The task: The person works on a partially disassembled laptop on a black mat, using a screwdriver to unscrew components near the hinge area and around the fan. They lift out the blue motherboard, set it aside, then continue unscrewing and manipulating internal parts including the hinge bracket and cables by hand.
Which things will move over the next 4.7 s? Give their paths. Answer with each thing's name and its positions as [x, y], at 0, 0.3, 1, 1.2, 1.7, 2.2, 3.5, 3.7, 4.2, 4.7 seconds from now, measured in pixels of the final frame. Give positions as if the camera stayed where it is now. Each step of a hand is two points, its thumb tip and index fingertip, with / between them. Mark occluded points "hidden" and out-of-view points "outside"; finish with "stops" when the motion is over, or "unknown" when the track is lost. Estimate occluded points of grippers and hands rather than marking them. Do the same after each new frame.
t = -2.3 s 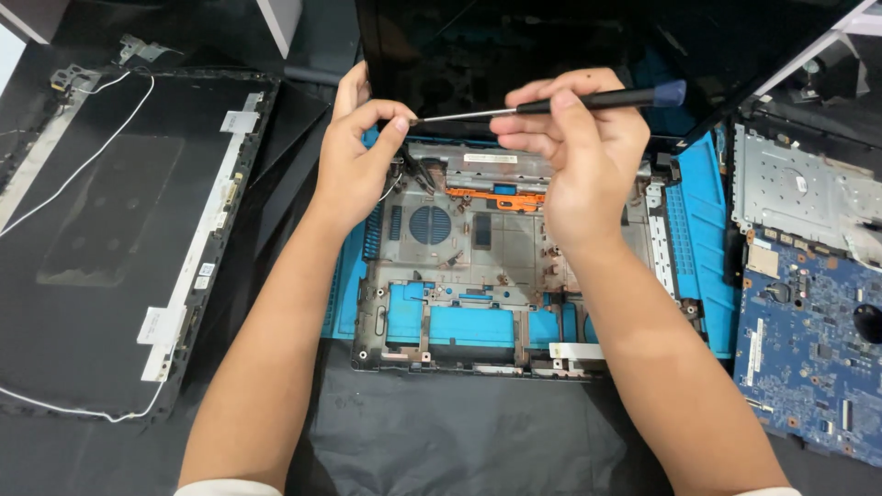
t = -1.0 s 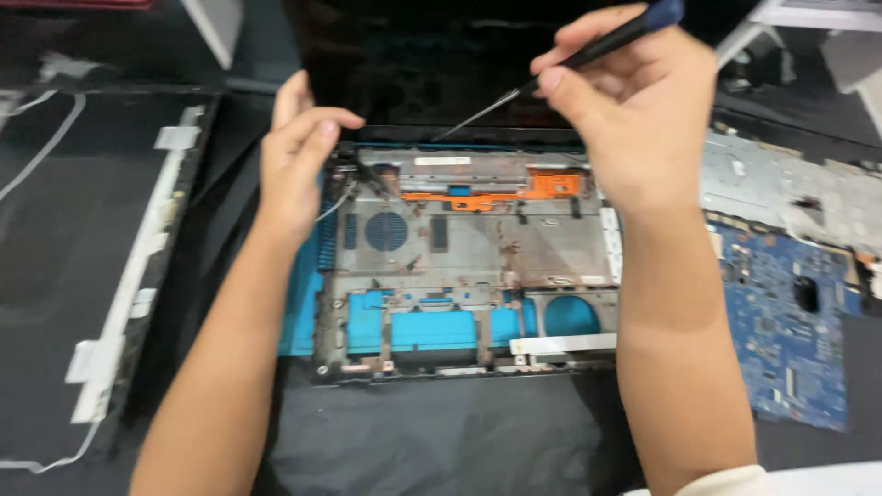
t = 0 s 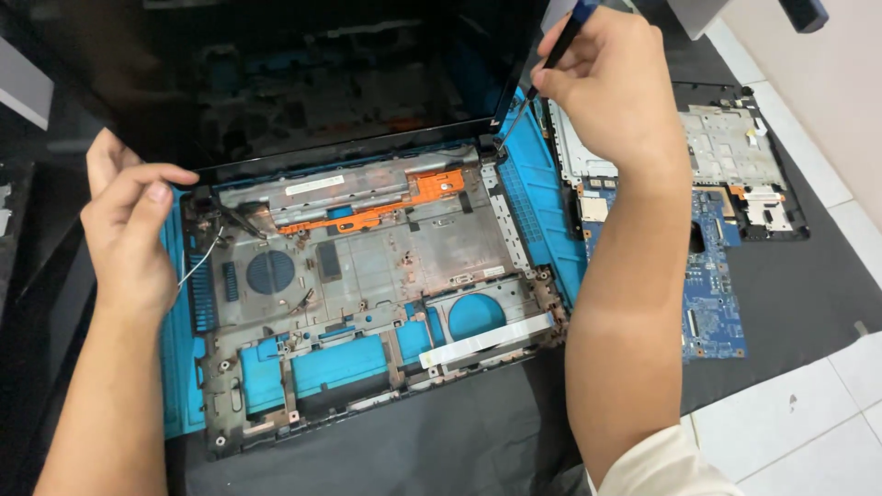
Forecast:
black screwdriver with blue cap: [549, 66] [542, 71] [540, 71] [543, 72] [548, 70] [549, 77] [508, 82] [509, 85] [521, 83] [549, 83]
tiny screw: [499, 145] [499, 151] [498, 148] [500, 149] [500, 147] [504, 150] [498, 156] [495, 154] [504, 152] [518, 154]
left hand: [168, 190]/[189, 186] [171, 190]/[193, 187] [169, 192]/[192, 190] [174, 192]/[193, 190] [172, 193]/[193, 191] [179, 196]/[85, 134] [192, 185]/[113, 123] [195, 184]/[123, 122] [146, 183]/[95, 146] [518, 394]/[528, 325]
right hand: [540, 75]/[549, 60] [530, 80]/[547, 47] [571, 21]/[575, 7] [552, 20]/[578, 33] [584, 20]/[587, 21] [554, 25]/[578, 27] [502, 49]/[529, 49] [507, 43]/[531, 45] [524, 42]/[545, 49] [551, 46]/[565, 31]

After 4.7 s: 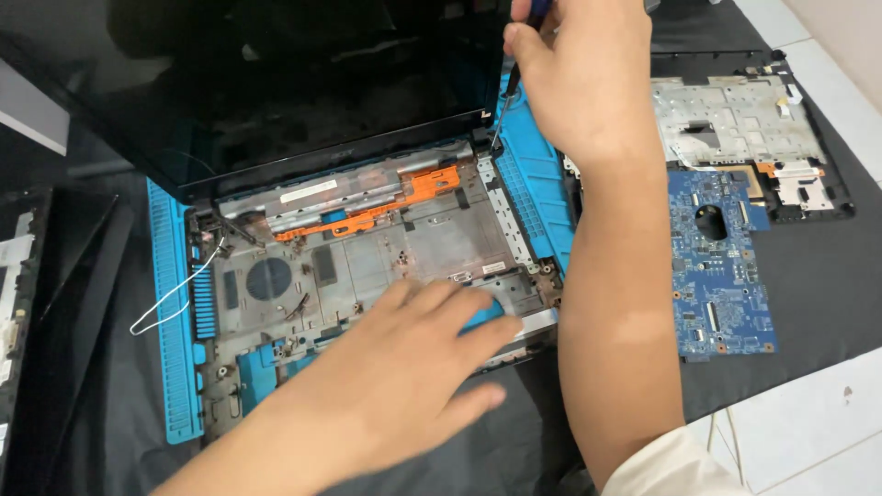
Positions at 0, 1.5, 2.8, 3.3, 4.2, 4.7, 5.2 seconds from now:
black screwdriver with blue cap: [517, 72] [489, 147] [497, 222] [487, 248] stops
left hand: [492, 389]/[504, 319] [483, 213]/[495, 205] [473, 236]/[463, 232] [469, 262]/[460, 253] [467, 268]/[461, 249] [469, 266]/[460, 249] [459, 260]/[461, 246]
right hand: [515, 33]/[526, 16] [476, 98]/[491, 94] [520, 112]/[524, 94] [514, 119]/[513, 95] [523, 96]/[518, 84] [518, 97]/[521, 92] [529, 85]/[533, 84]

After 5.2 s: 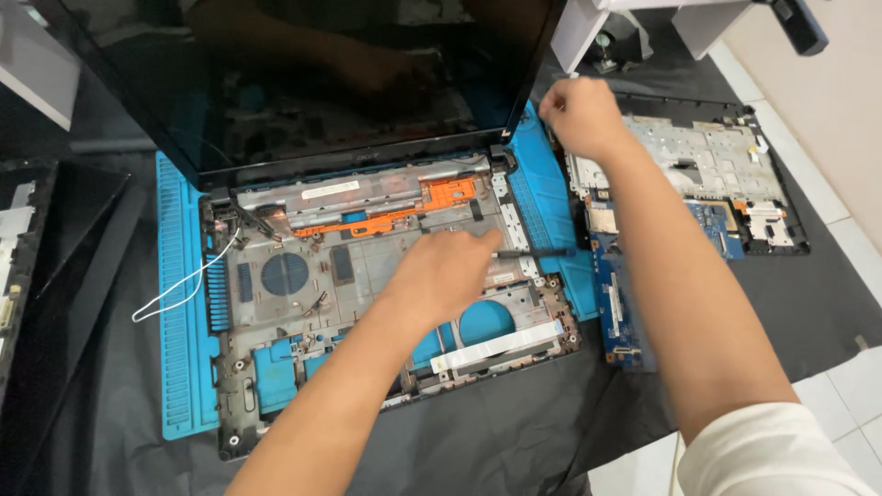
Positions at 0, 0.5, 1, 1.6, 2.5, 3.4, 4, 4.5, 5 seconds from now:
black screwdriver with blue cap: [507, 255] [505, 167] [515, 190] [498, 172] [626, 120] [652, 114] [618, 104] [597, 108] [576, 121]
tiny screw: hidden hidden hidden hidden [478, 204] [489, 210] [484, 205] [485, 211] [485, 225]
left hand: [482, 267]/[482, 254] [488, 198]/[482, 164] [484, 203]/[489, 168] [468, 186]/[470, 163] [481, 201]/[461, 202] [499, 215]/[461, 224] [490, 211]/[454, 227] [494, 216]/[458, 229] [495, 231]/[467, 234]
right hand: [546, 110]/[549, 109] [549, 138]/[540, 143] [517, 173]/[509, 173] [511, 184]/[494, 170] [684, 103]/[674, 96] [706, 86]/[706, 78] [689, 86]/[709, 38] [658, 94]/[675, 47] [610, 94]/[624, 62]

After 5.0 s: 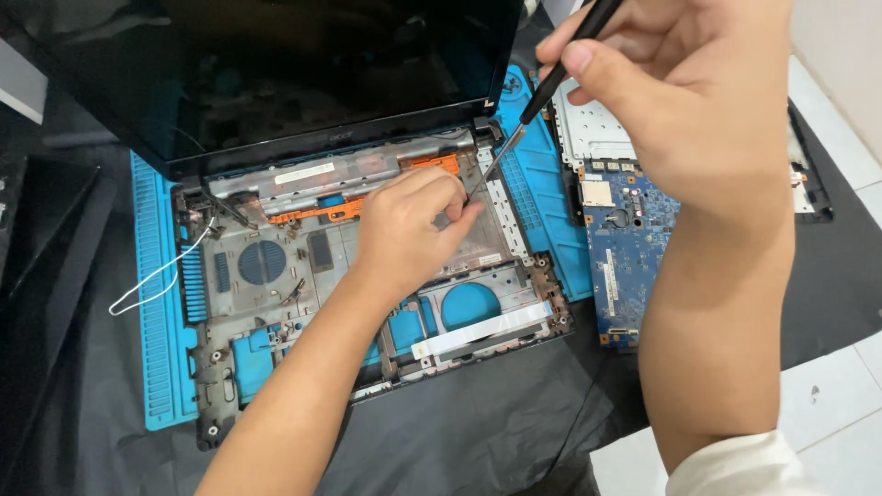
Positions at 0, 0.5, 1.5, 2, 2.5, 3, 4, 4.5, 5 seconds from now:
black screwdriver with blue cap: [549, 85] [546, 90] [536, 63] [522, 67] [520, 65] [524, 69] [524, 70] [520, 66] [517, 65]
tiny screw: [466, 203] [466, 206] [486, 138] stops
left hand: [478, 208]/[447, 213] [481, 214]/[447, 216] [473, 238]/[461, 196] [473, 240]/[461, 197] [473, 241]/[462, 199] [474, 241]/[464, 200] [474, 242]/[465, 200] [473, 232]/[462, 188] [470, 235]/[456, 186]
right hand: [583, 52]/[597, 14] [574, 56]/[585, 18] [559, 29]/[558, 25] [525, 13]/[542, 12] [553, 18]/[542, 5] [525, 19]/[548, 22] [526, 17]/[549, 1] [547, 19]/[543, 20] [550, 26]/[531, 13]

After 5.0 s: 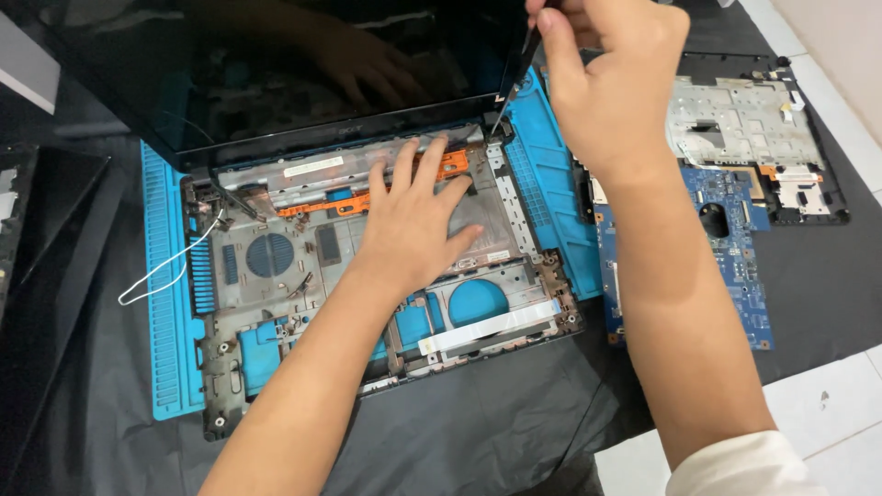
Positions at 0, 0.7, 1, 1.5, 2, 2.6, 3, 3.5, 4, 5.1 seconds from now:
black screwdriver with blue cap: [525, 58] [525, 59] [538, 48] [477, 112] [473, 146] [533, 93] [498, 137] [559, 101] [520, 112] [613, 13]
thin black cable: hidden hidden hidden [405, 145] [420, 145] [498, 117] [451, 153] [504, 122] [464, 118] [482, 215]
left hand: [477, 232]/[463, 182] [474, 229]/[460, 178] [467, 220]/[449, 165] [465, 221]/[457, 173] [452, 214]/[459, 204] [448, 211]/[429, 149] [454, 217]/[438, 156] [453, 213]/[430, 143] [449, 180]/[440, 117] [461, 186]/[444, 189]
right hand: [560, 17]/[540, 4] [540, 11]/[544, 6] [563, 3]/outside [497, 103]/[481, 83] [459, 162]/[452, 143] [523, 107]/[512, 104] [468, 172]/[464, 153] [518, 127]/[512, 123] [472, 151]/[466, 118] [601, 21]/[606, 10]

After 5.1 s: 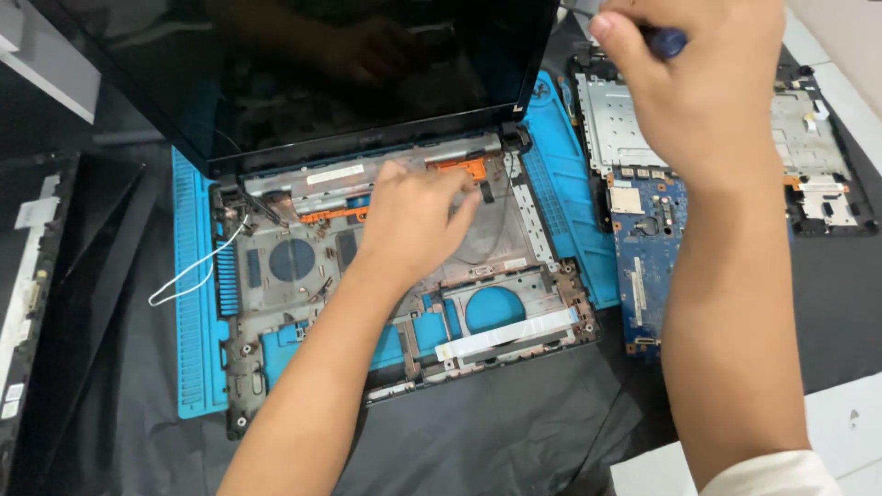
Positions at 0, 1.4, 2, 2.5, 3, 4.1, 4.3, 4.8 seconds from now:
thin black cable: [496, 220] [494, 171] stops
left hand: [476, 192]/[460, 195] [467, 226]/[479, 192] [463, 224]/[470, 199] [462, 220]/[467, 205] [461, 221]/[466, 211] [464, 229]/[476, 204] [467, 229]/[475, 201] [465, 226]/[468, 212]
right hand: [615, 35]/[620, 24] [517, 155]/[507, 140] [512, 156]/[500, 153] [512, 163]/[505, 159] [509, 160]/[509, 148] [510, 162]/[514, 150] stops

